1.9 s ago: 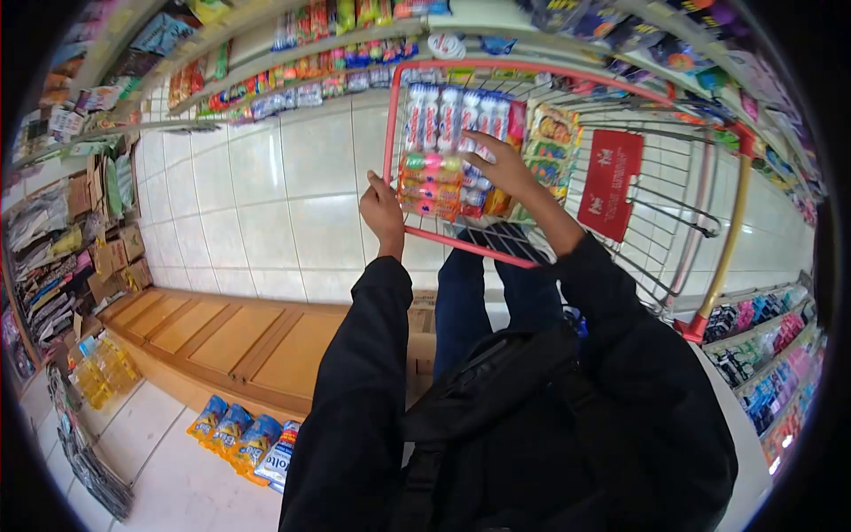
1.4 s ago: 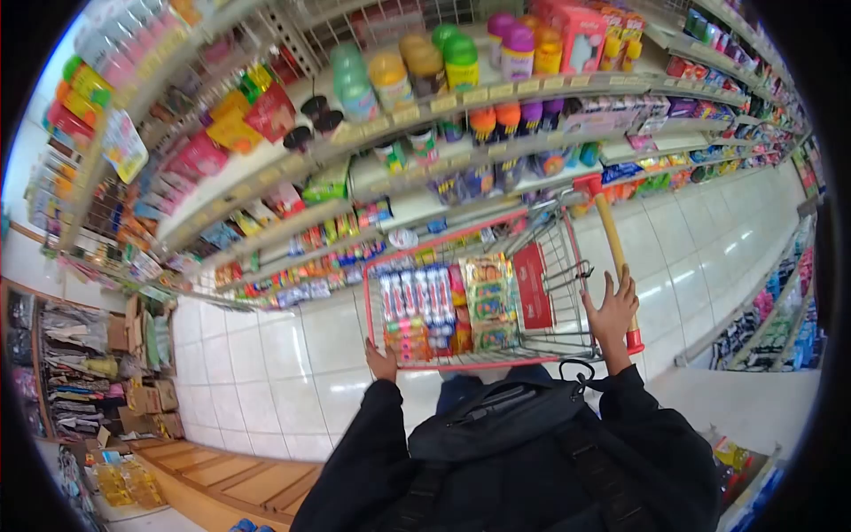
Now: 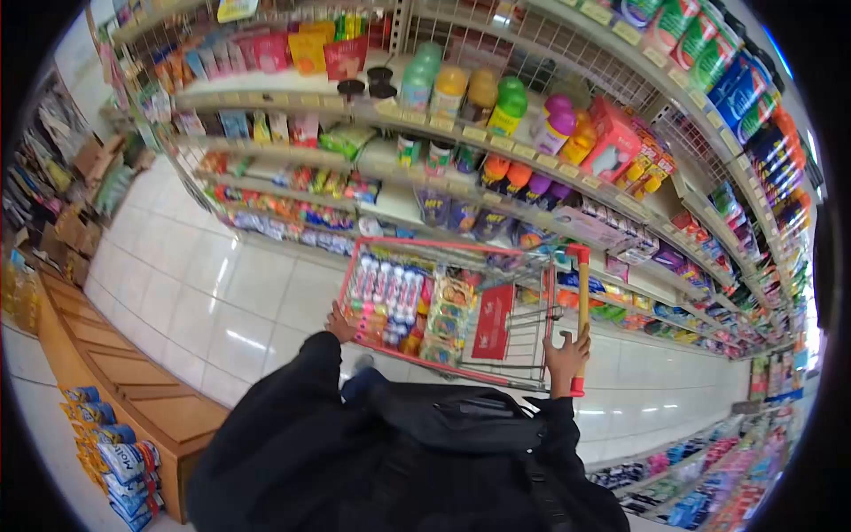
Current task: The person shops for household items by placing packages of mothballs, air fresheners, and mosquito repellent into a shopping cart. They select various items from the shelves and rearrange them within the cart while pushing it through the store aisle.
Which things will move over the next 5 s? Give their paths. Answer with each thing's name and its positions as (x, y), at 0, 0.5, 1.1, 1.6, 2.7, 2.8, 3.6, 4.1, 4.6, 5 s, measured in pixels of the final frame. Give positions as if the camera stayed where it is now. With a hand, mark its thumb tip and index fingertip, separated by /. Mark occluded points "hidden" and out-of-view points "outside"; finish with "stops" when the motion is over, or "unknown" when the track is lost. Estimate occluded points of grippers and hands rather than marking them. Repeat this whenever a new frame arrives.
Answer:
red-rimmed wire shopping cart: (459, 313) (451, 305) (447, 308) (442, 310) (433, 328) (433, 328) (443, 322) (442, 324) (462, 317) (488, 325)
left hand: (360, 325)/(329, 301) (356, 335)/(339, 305) (350, 334)/(333, 301) (343, 327)/(336, 300) (340, 297)/(339, 297) (337, 299)/(339, 298) (333, 303)/(333, 300) (335, 304)/(335, 302) (355, 302)/(354, 299) (381, 305)/(380, 306)
right hand: (547, 341)/(566, 335) (550, 335)/(570, 336) (548, 341)/(561, 345) (542, 351)/(554, 355) (553, 377)/(555, 387) (550, 378)/(551, 389) (556, 387)/(557, 393) (558, 379)/(557, 385) (572, 372)/(572, 377) (595, 363)/(594, 368)

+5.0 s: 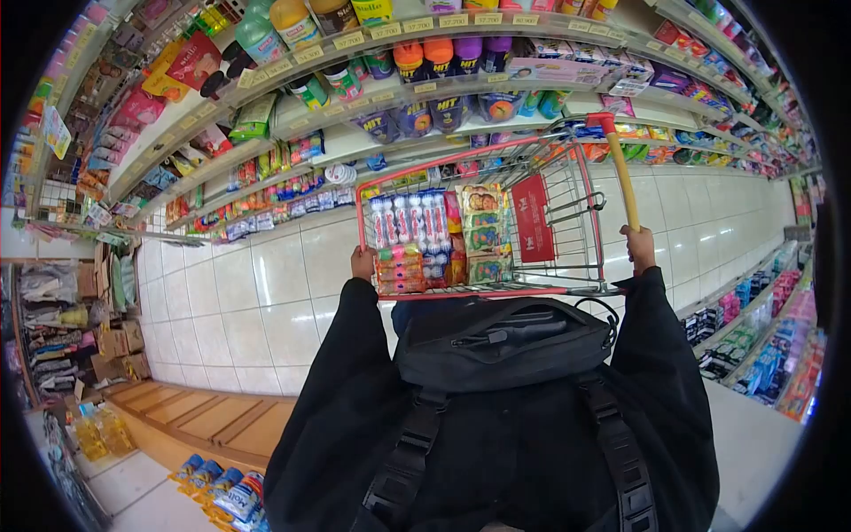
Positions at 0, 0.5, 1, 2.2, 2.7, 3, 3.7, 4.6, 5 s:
red-rimmed wire shopping cart: (485, 226) (512, 211) (541, 201) (617, 184) stops
pink NoMos repellent box: (548, 49) (548, 49) (548, 49) (548, 49) (548, 49) (548, 49) (562, 56) (598, 151) (614, 152)
left hand: (372, 250)/(371, 251) (387, 232)/(400, 241) (414, 228)/(433, 234) (507, 204)/(516, 214) (560, 105)/(550, 92) (571, 57)/(565, 47) (563, 70)/(549, 37) (590, 138)/(567, 137) (611, 146)/(587, 145)
right hand: (625, 230)/(625, 236) (647, 214)/(650, 224) (665, 213)/(667, 221) (702, 194)/(702, 199) stops

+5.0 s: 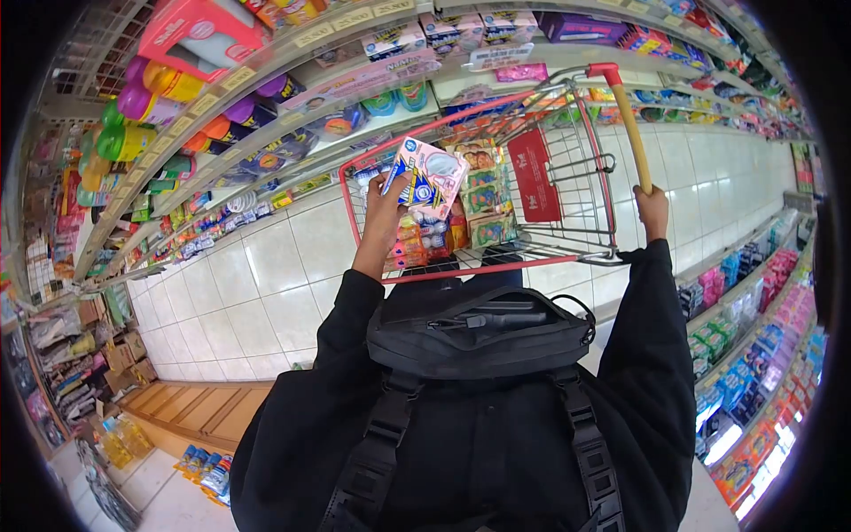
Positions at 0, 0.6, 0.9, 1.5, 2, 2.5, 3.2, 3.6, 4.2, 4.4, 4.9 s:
red-rimmed wire shopping cart: (489, 186) (501, 184) (512, 178) (516, 181) (507, 175) (491, 180) (496, 181) (492, 177) (486, 184) (486, 179) (491, 176)
pink NoMos repellent box: (425, 178) (499, 213) (509, 228) stops
pink NoMos repellent box: (395, 41) (395, 41) (395, 41) (395, 41) (395, 41) (395, 41) (396, 45) (400, 45) (383, 48) (381, 50) (397, 62)
left hand: (408, 176)/(392, 172) (507, 201)/(493, 183) (522, 213)/(515, 204) (507, 219)/(508, 205) (482, 209)/(480, 204) (397, 151)/(399, 143) (392, 55)/(369, 32) (395, 66)/(374, 30) (383, 68)/(359, 42) (378, 74)/(357, 41) (381, 85)/(369, 46)

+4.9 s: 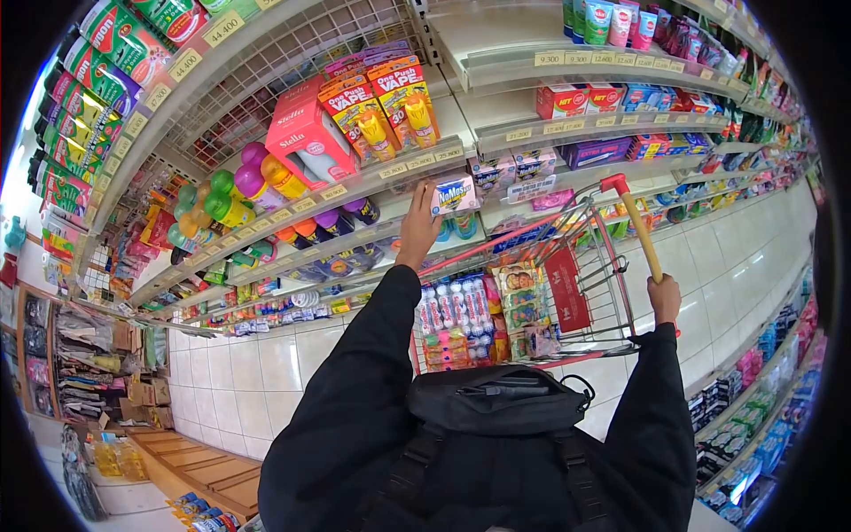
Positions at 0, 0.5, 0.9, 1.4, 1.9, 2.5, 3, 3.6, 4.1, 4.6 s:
red-rimmed wire shopping cart: (525, 293) (527, 292) (523, 299) (521, 300) (526, 301) (542, 293) (547, 290) (542, 292) (522, 301) (536, 297)
pink NoMos repellent box: (452, 197) (435, 216) (430, 264) (459, 284) (484, 303) (540, 324) (538, 327) (545, 312) stops
left hand: (440, 215)/(432, 183) (440, 239)/(421, 216) (406, 269)/(422, 262) (449, 301)/(427, 280) (493, 304)/(472, 277) (544, 306)/(541, 298) (547, 304)/(543, 294) (505, 339)/(503, 330) (446, 368)/(447, 362) (454, 277)/(453, 265)

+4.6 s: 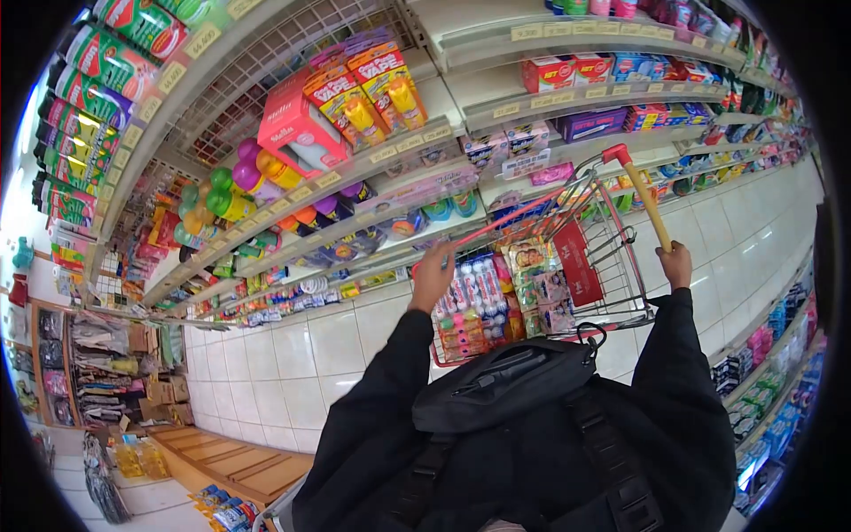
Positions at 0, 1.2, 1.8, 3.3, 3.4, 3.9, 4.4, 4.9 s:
red-rimmed wire shopping cart: (539, 273) (573, 260) (571, 260) (567, 266) (567, 266) (570, 262) (580, 249) (583, 248)
pink NoMos repellent box: (484, 150) (487, 146) (491, 145) (517, 206) (523, 209) (533, 256) (546, 250) (555, 248)
left hand: (452, 255)/(451, 243) (493, 164)/(471, 141) (490, 165)/(474, 133) (503, 191)/(481, 192) (510, 197)/(491, 198) (527, 238)/(513, 242) (549, 242)/(539, 235) (553, 242)/(539, 230)

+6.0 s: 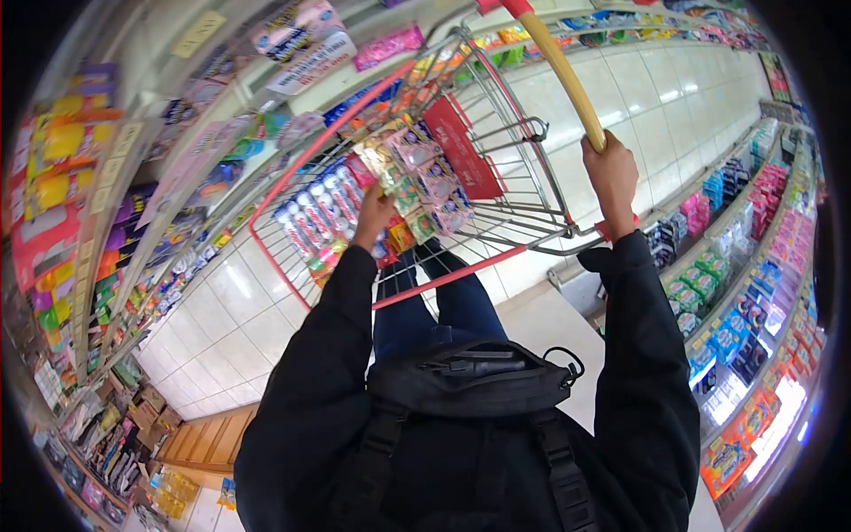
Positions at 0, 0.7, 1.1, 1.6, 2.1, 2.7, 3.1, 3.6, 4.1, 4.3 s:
red-rimmed wire shopping cart: (412, 176) (387, 211) (382, 215) (388, 205) (397, 201) (396, 198) (395, 203) (395, 209) (387, 210) (391, 203)
pink NoMos repellent box: (295, 32) (295, 32) (295, 32) (295, 32) (295, 32) (299, 30) (290, 38) (201, 170) (277, 234) (367, 224)
left hand: (396, 193)/(389, 181) (309, 288)/(274, 267) (313, 293)/(277, 262) (288, 239)/(263, 210) (288, 78)/(274, 34) (294, 56)/(270, 35) (280, 73)/(245, 36) (210, 200)/(142, 175) (239, 228)/(227, 191) (361, 213)/(351, 184)
right hand: (589, 139)/(598, 141) (586, 139)/(608, 140) (524, 222)/(566, 196) (541, 218)/(566, 198) (544, 215)/(567, 198) (544, 216)/(566, 198) (545, 217)/(568, 199) (544, 218)/(567, 200) (539, 216)/(564, 198) (538, 211)/(564, 194)

